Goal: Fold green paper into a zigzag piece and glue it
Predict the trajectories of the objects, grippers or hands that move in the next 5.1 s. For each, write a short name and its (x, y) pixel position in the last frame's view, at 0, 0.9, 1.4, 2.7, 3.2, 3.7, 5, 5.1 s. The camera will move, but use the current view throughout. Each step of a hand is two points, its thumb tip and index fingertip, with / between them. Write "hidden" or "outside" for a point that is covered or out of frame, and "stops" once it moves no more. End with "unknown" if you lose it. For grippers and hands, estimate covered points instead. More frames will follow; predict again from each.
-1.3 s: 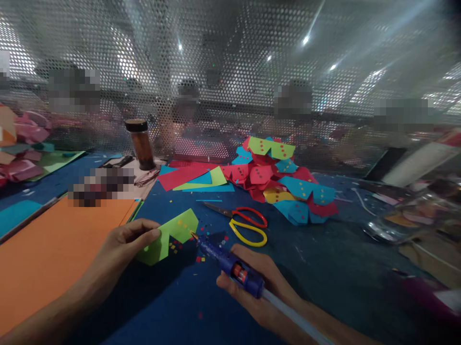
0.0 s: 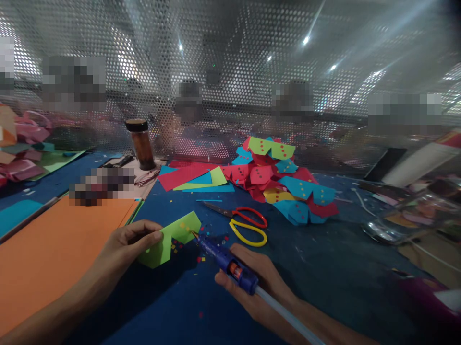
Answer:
green notched paper piece: (171, 237) (177, 249) (188, 281) (194, 240) (192, 235) (194, 237) stops
blue hot glue gun: (227, 263) (248, 231) (239, 238) (253, 234) (213, 283) (215, 278) stops
left hand: (166, 231)/(163, 237) (173, 243)/(171, 247) (184, 272)/(181, 274) (169, 241)/(164, 245) (165, 235)/(162, 242) (167, 238)/(164, 245) (168, 240)/(166, 248) (168, 240)/(167, 248)
right hand: (218, 275)/(236, 280) (233, 242)/(232, 249) (219, 257)/(221, 255) (232, 248)/(233, 248) (206, 295)/(225, 303) (207, 290)/(223, 294) stops

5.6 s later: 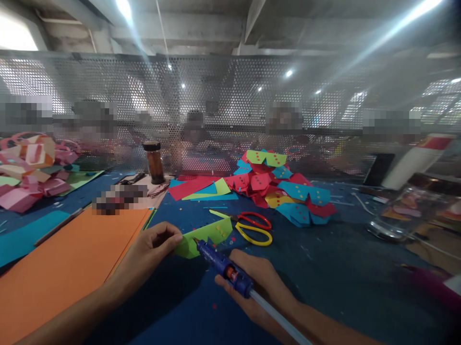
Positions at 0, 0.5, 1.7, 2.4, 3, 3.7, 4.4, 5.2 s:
green notched paper piece: (205, 235) (205, 235) (205, 233) (187, 210) (185, 208) (187, 209) (195, 218) (200, 223)
blue hot glue gun: (224, 267) (224, 268) (228, 265) (237, 251) (212, 253) (212, 254) (221, 254) (218, 253)
left hand: (183, 234)/(181, 243) (183, 234)/(181, 244) (183, 232)/(179, 241) (168, 217)/(166, 225) (167, 216)/(166, 223) (168, 217)/(167, 223) (175, 224)/(175, 230) (179, 228)/(178, 235)
right hand: (219, 276)/(232, 280) (218, 277)/(233, 282) (221, 276)/(236, 283) (230, 266)/(232, 259) (207, 269)/(207, 253) (205, 271)/(205, 253) (211, 268)/(220, 274) (211, 265)/(228, 274)

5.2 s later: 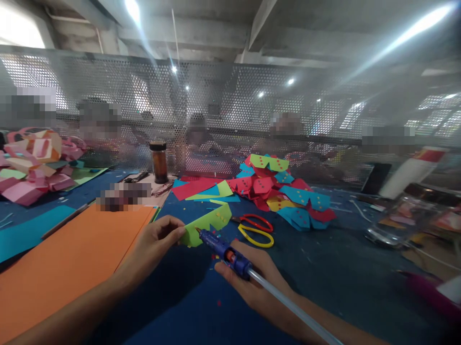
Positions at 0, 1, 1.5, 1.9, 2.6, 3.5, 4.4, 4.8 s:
blue hot glue gun: (225, 252) (226, 252) (226, 253) (226, 254) (225, 254) (225, 253) (232, 247) (238, 246)
right hand: (219, 263)/(235, 272) (218, 265)/(237, 275) (219, 265)/(238, 275) (219, 265)/(238, 275) (221, 264)/(238, 276) (220, 263)/(238, 275) (224, 256)/(228, 264) (228, 257)/(228, 262)

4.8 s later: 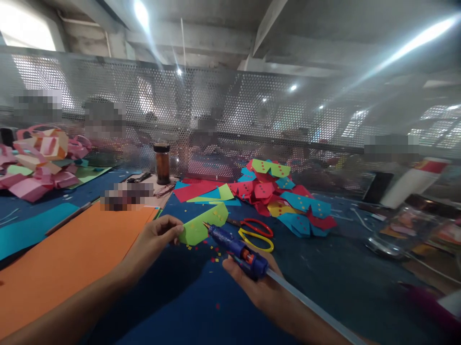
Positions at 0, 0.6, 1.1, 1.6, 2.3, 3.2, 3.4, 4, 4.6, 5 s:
green notched paper piece: (205, 222) (198, 213) (199, 215) (199, 217) (199, 217) (205, 222) stops
blue hot glue gun: (238, 250) (225, 257) (215, 254) (213, 253) (223, 256) stops
left hand: (184, 225)/(183, 233) (180, 218)/(178, 224) (181, 220)/(179, 225) (182, 221)/(180, 226) (181, 221)/(179, 226) (185, 227)/(183, 232) stops
right hand: (228, 260)/(228, 265) (217, 268)/(218, 266) (207, 269)/(203, 250) (207, 269)/(203, 253) (215, 270)/(216, 271) (220, 269)/(237, 281) stops

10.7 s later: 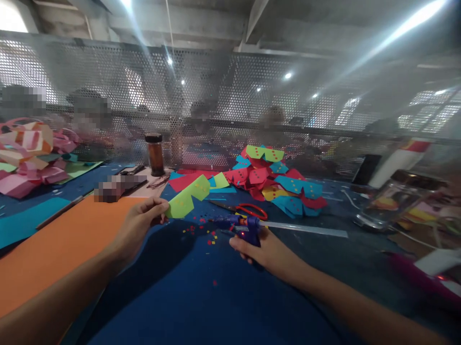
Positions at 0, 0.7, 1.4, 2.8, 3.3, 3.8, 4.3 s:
green notched paper piece: (189, 196) (191, 199) (192, 199) (200, 210) (205, 217) (207, 220) (208, 222)
blue hot glue gun: (241, 226) (238, 235) (242, 236) (240, 246) (234, 262) (233, 265) (231, 265)
left hand: (172, 204)/(169, 209) (174, 205)/(170, 210) (174, 207)/(170, 211) (182, 213)/(179, 219) (185, 219)/(182, 224) stops
right hand: (230, 240)/(235, 244) (232, 249)/(229, 233) (240, 254)/(235, 241) (237, 262)/(253, 267) (240, 266)/(240, 271) (239, 271)/(237, 266) (240, 268)/(237, 264)

